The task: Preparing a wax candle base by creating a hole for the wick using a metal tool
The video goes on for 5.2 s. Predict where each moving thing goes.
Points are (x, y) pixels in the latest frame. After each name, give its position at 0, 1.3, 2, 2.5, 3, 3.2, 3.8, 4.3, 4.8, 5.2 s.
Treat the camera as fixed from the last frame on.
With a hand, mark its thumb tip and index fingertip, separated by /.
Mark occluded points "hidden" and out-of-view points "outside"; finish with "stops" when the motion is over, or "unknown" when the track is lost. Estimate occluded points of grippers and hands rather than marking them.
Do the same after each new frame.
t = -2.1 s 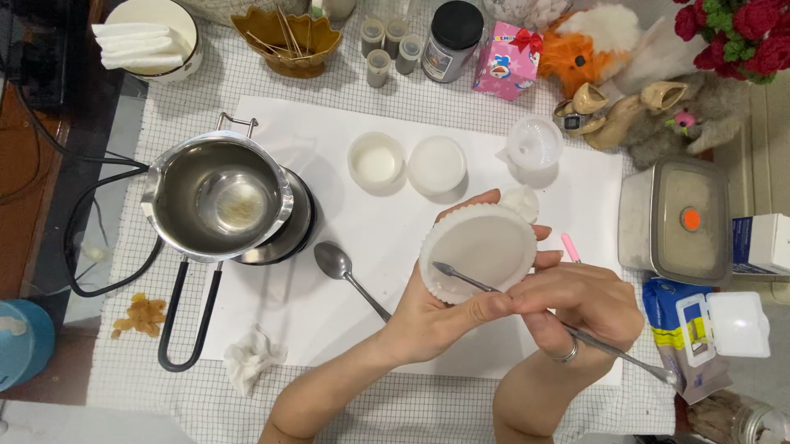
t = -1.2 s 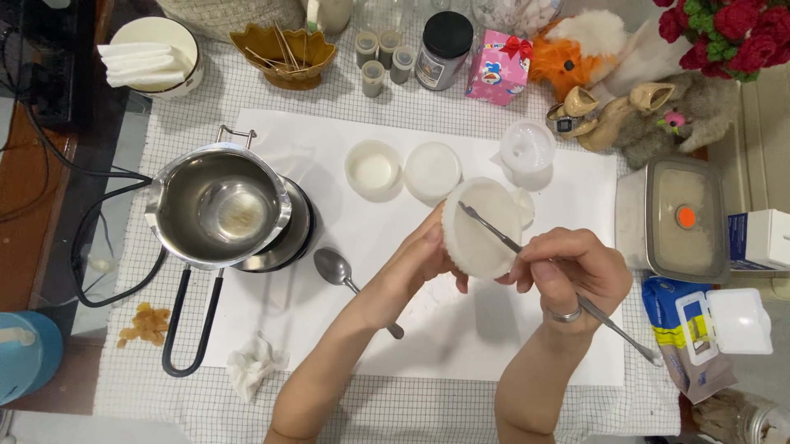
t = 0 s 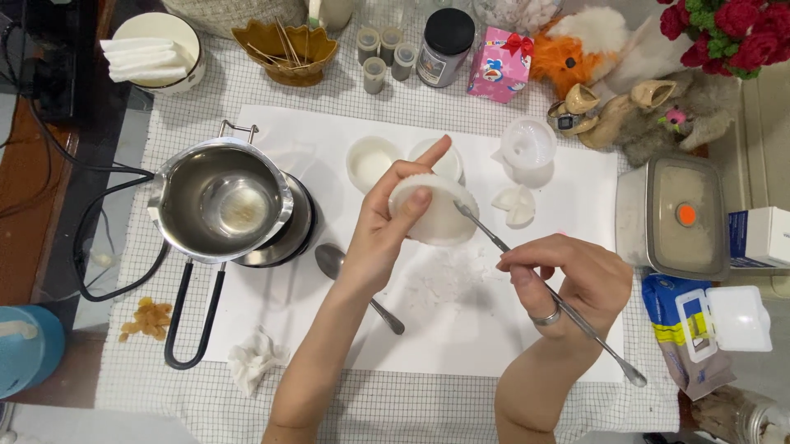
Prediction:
round white wax candle base with fluted edge: (434, 210) (469, 225) (460, 219) (416, 202) (436, 203) (423, 205) (434, 200) (408, 202) (443, 211) (411, 207)
slim double-ended metal spatula tool: (549, 292) (546, 294) (532, 275) (491, 260) (502, 264) (489, 258) (499, 257) (475, 251) (507, 255) (479, 248)
left hand: (421, 186)/(434, 185) (480, 264)/(465, 182) (474, 255)/(448, 177) (448, 223)/(388, 166) (453, 237)/(417, 160) (446, 231)/(402, 171) (448, 234)/(413, 152) (430, 221)/(380, 160) (452, 239)/(416, 168) (430, 222)/(376, 167)
right hand: (512, 268)/(508, 264) (514, 281)/(490, 282) (503, 261)/(486, 269) (471, 237)/(453, 243) (478, 250)/(458, 258) (469, 250)/(453, 253) (476, 251)/(458, 253) (456, 244)/(440, 242) (490, 257)/(474, 258) (461, 246)/(448, 243)

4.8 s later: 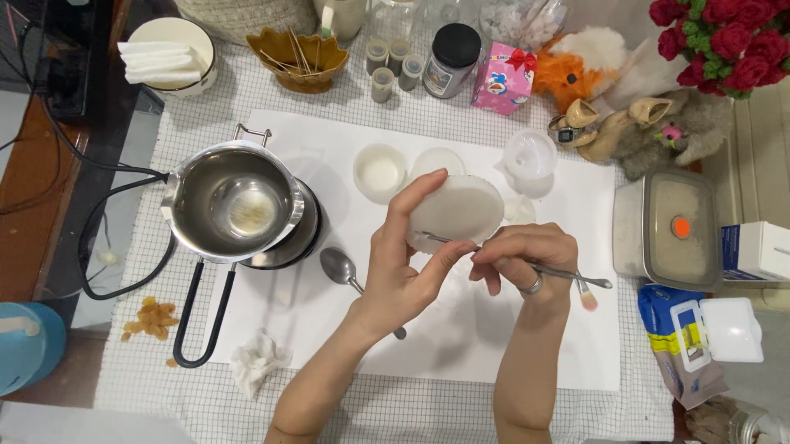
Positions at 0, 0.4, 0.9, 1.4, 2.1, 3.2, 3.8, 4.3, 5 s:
round white wax candle base with fluted edge: (454, 215) (422, 210) (438, 206) (404, 200) (437, 213) (419, 206) (435, 199) (404, 205) (434, 209)
slim double-ended metal spatula tool: (513, 259) (487, 252) (495, 255) (466, 247) (498, 250) (480, 249) (494, 248) (465, 245) (493, 248)
left hand: (462, 242)/(430, 172) (441, 225)/(390, 171) (445, 232)/(405, 163) (424, 212)/(361, 160) (443, 233)/(416, 170) (428, 226)/(387, 161) (436, 223)/(395, 148) (429, 221)/(388, 162) (433, 225)/(405, 167)
right hand: (498, 260)/(480, 261) (469, 249)/(455, 247) (475, 254)/(459, 255) (445, 243)/(431, 239) (480, 253)/(464, 253) (461, 249)/(448, 253) (477, 249)/(461, 255) (454, 244)/(439, 248) (477, 248)/(462, 253)

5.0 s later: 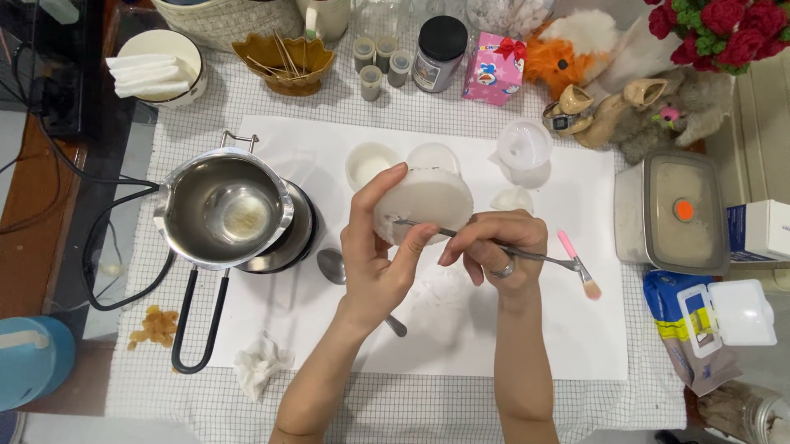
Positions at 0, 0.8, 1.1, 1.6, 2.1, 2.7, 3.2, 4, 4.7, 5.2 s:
round white wax candle base with fluted edge: (423, 207) (425, 188) (463, 197) (509, 225) (507, 227) (478, 220) (434, 204) (438, 209) (424, 217) (441, 204)
slim double-ended metal spatula tool: (485, 243) (553, 251) (609, 304) (636, 314) (658, 313) (550, 285) (490, 281) (498, 251) (492, 243) (504, 253)
left hand: (424, 223)/(391, 166) (455, 231)/(381, 145) (465, 241)/(426, 149) (517, 274)/(479, 174) (512, 298)/(484, 181) (488, 258)/(455, 176) (443, 227)/(405, 157) (453, 242)/(425, 167) (447, 224)/(399, 185) (462, 238)/(407, 152)
right hand: (468, 244)/(456, 250) (536, 250)/(522, 253) (561, 287)/(547, 285) (585, 303)/(573, 305) (634, 313)/(620, 302) (520, 266)/(499, 273) (468, 282)/(450, 267) (484, 244)/(486, 242) (480, 231)/(482, 230) (485, 245)/(485, 241)

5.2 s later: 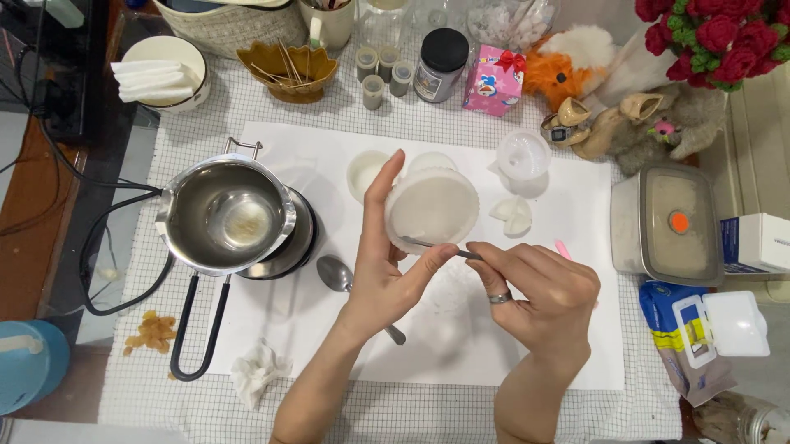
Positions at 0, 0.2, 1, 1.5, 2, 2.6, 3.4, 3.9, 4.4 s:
round white wax candle base with fluted edge: (431, 211) (433, 216) (425, 206) (414, 216) (432, 208) (416, 221) (433, 213) (420, 225) (424, 198)
slim double-ended metal spatula tool: (494, 260) (492, 256) (492, 254) (476, 244) (497, 253) (485, 240) (496, 246) (493, 244) (561, 259)
left hand: (451, 244)/(398, 159) (453, 241)/(415, 174) (443, 233)/(391, 155) (427, 222)/(378, 175) (440, 230)/(402, 153) (440, 218)/(405, 177) (445, 229)/(413, 170) (444, 220)/(412, 184) (423, 216)/(395, 148)
right hand: (474, 252)/(475, 248) (474, 246)/(477, 246) (474, 242)/(470, 249) (460, 235)/(457, 239) (477, 238)/(474, 245) (466, 231)/(464, 237) (475, 237)/(475, 245) (471, 232)/(469, 238) (539, 244)/(546, 240)

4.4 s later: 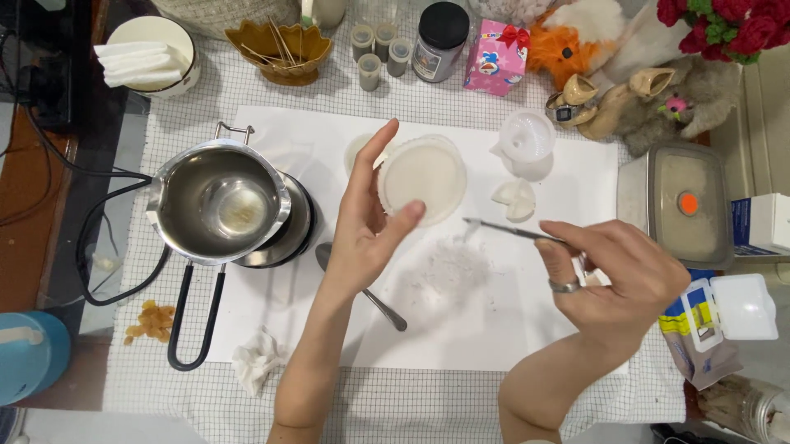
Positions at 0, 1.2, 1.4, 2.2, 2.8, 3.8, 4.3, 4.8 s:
round white wax candle base with fluted edge: (421, 183) (483, 232) (477, 232) (476, 245) (470, 277) (493, 268) (481, 264) (477, 261)
slim double-ended metal spatula tool: (565, 244) (628, 307) (622, 303) (634, 310) (585, 311) (578, 297) (552, 287) (546, 284)
left hand: (420, 201)/(390, 129) (476, 271)/(462, 178) (481, 270)/(458, 183) (478, 307)/(458, 178) (493, 368)/(470, 200) (518, 317)/(493, 218) (502, 287)/(489, 219) (501, 284)/(485, 215)
right hand: (542, 229)/(549, 225) (549, 271)/(553, 286) (520, 279)/(550, 297) (586, 257)/(582, 253) (529, 267)/(531, 274) (521, 244)/(529, 255) (500, 238)/(506, 247) (494, 235)/(500, 246)

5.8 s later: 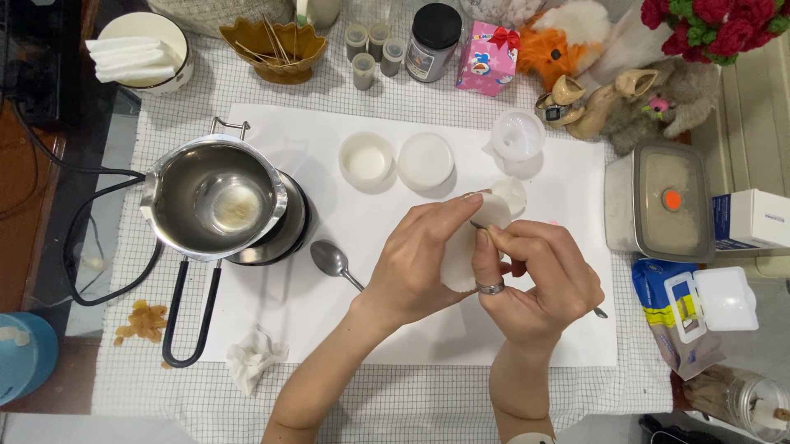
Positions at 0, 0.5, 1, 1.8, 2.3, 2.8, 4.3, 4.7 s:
round white wax candle base with fluted edge: (472, 244) (468, 238) (471, 240) (472, 240) (452, 236) (462, 240) (461, 237) (455, 234)
slim double-ended metal spatula tool: (538, 269) (543, 276) (548, 264) (560, 265) (538, 274) (544, 263) (531, 259) (525, 261)
left hand: (492, 252)/(473, 202) (484, 269)/(470, 190) (489, 281)/(467, 191) (485, 281)/(465, 190) (467, 273)/(455, 183) (482, 278)/(469, 183) (482, 251)/(466, 192) (480, 248)/(460, 190)
right hand: (484, 222)/(490, 238) (479, 231)/(478, 246) (487, 222)/(489, 235) (499, 220)/(498, 234) (465, 240)/(466, 265) (477, 225)/(482, 239) (477, 219)/(486, 238) (468, 224)/(475, 244)

